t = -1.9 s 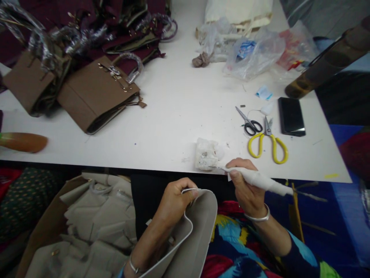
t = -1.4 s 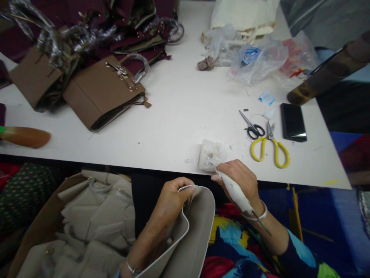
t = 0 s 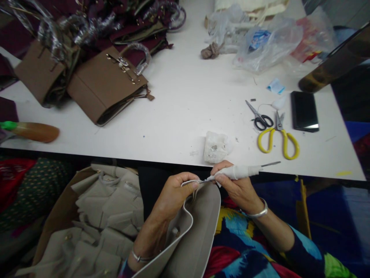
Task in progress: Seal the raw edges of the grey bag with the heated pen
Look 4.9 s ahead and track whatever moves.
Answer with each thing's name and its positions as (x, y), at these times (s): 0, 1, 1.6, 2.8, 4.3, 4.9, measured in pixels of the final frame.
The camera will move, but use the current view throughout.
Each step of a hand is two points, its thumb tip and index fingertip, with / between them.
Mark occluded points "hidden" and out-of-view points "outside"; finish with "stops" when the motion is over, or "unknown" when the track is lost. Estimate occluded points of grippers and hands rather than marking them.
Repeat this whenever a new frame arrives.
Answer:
light grey leather bag: (191, 230) (201, 213) (200, 208) stops
white wrapped heated pen: (238, 172) (272, 190) (240, 153) (241, 175) (237, 176) (248, 154)
small white wad: (229, 147) (229, 147) (227, 142) (224, 158) (224, 157) (234, 143)
left hand: (200, 184)/(200, 184) (197, 181)/(194, 186) (198, 177)/(195, 183) stops
right hand: (215, 175)/(212, 176) (247, 168)/(245, 159) (228, 148)/(229, 140) (231, 166)/(227, 161) (236, 165)/(227, 160) (237, 147)/(239, 141)

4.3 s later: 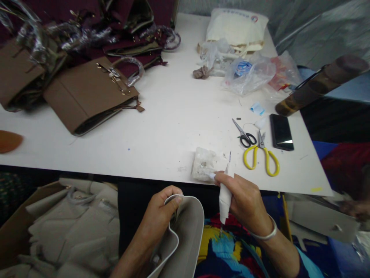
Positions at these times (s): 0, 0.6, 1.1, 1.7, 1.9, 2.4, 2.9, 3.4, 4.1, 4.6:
light grey leather bag: (183, 236) (184, 237) (181, 248) outside outside outside outside outside outside hidden
white wrapped heated pen: (225, 196) (235, 173) (234, 171) (251, 205) (258, 219) outside outside (157, 245) (160, 269) outside
small white wad: (212, 175) (222, 161) (218, 160) stops
left hand: (183, 196)/(180, 202) (184, 197)/(181, 202) (184, 200)/(181, 205) (185, 211)/(183, 207) (180, 213)/(178, 208) outside outside outside outside unknown
right hand: (224, 184)/(214, 179) (225, 164)/(226, 159) (224, 164)/(225, 155) (235, 185)/(243, 179) (237, 196)/(238, 187) (226, 275)/(231, 264) outside/(156, 269) (150, 241)/(143, 236) (152, 261)/(137, 271) outside

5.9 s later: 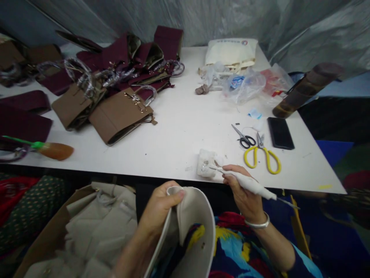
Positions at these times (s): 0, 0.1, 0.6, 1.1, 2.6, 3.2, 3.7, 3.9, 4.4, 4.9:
light grey leather bag: (204, 239) (207, 232) (203, 226) (201, 226) (201, 229) (208, 218) (210, 206) (208, 206) (205, 209) (204, 210)
white wrapped heated pen: (250, 184) (248, 183) (242, 189) (235, 191) (237, 172) (228, 173) (254, 176) (250, 172) (226, 165) (231, 185)
small white wad: (219, 161) (219, 161) (219, 161) (219, 161) (219, 161) (219, 161) (219, 161) (219, 161) (218, 160) (216, 175)
right hand: (226, 176)/(223, 171) (225, 175)/(224, 171) (219, 179)/(220, 174) (214, 181)/(215, 175) (220, 176)/(219, 180) (213, 179)/(219, 187) (228, 167)/(226, 168) (234, 162)/(232, 153) (218, 163)/(217, 155) (223, 179)/(219, 173)

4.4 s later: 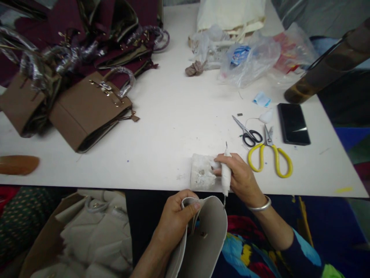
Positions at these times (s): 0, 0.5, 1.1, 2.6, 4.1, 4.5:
white wrapped heated pen: (226, 175) (234, 207) (227, 209) (225, 211) (226, 211) (238, 183)
small white wad: (216, 164) (213, 186) (211, 186) (211, 187) (211, 187) (220, 166)
right hand: (216, 170)/(214, 162) (223, 196)/(217, 189) (224, 197)/(213, 192) (225, 199)/(211, 194) (224, 198)/(212, 193) (225, 173)/(224, 168)

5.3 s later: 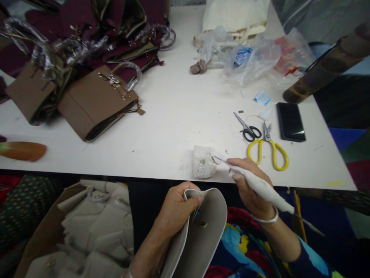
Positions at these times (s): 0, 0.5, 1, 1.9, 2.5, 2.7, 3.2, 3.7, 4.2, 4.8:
light grey leather bag: (199, 232) (198, 232) (196, 232) (191, 249) (191, 257) (192, 259) (192, 268) outside outside outside
white wrapped heated pen: (261, 188) (253, 196) (246, 192) (238, 186) (235, 190) (232, 185) (247, 224) (241, 250) (236, 235) (235, 238)
left hand: (205, 196)/(200, 198) (202, 195)/(198, 197) (199, 195)/(197, 195) (197, 203)/(192, 203) (196, 209)/(192, 205) (198, 211)/(194, 206) (197, 211)/(191, 205) (195, 221)/(192, 221) (195, 228)/(190, 223) (199, 235)/(193, 233)
right hand: (231, 174)/(227, 164) (221, 181)/(222, 179) (217, 181)/(218, 177) (210, 191)/(212, 190) (208, 195)/(210, 195) (206, 193)/(209, 193) (210, 222)/(208, 219) (201, 230)/(203, 226) (199, 231)/(202, 225) (202, 236)/(204, 231)

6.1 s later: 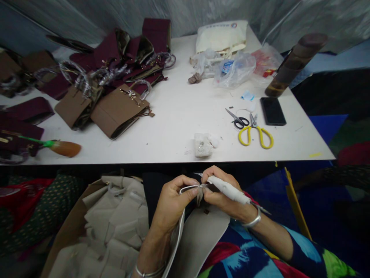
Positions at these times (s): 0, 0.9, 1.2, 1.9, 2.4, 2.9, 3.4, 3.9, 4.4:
light grey leather bag: (195, 232) (197, 235) (197, 236) (196, 236) (197, 235) (196, 236) (196, 236) (191, 237) (190, 215)
white wrapped heated pen: (229, 190) (232, 187) (231, 186) (233, 184) (233, 185) (230, 185) (230, 182) (232, 188) (244, 161)
left hand: (200, 190)/(197, 187) (200, 190)/(192, 183) (203, 191)/(196, 185) (203, 197)/(197, 184) (204, 194)/(200, 194) (206, 197)/(202, 193) (204, 196)/(199, 191) (200, 192)/(197, 188) (193, 178)/(190, 178)
right hand: (206, 193)/(206, 185) (209, 192)/(206, 185) (206, 191)/(206, 184) (208, 192)/(206, 183) (207, 187)/(206, 184) (207, 194)/(205, 184) (206, 185)/(204, 181) (207, 183)/(205, 180) (221, 155)/(222, 153)

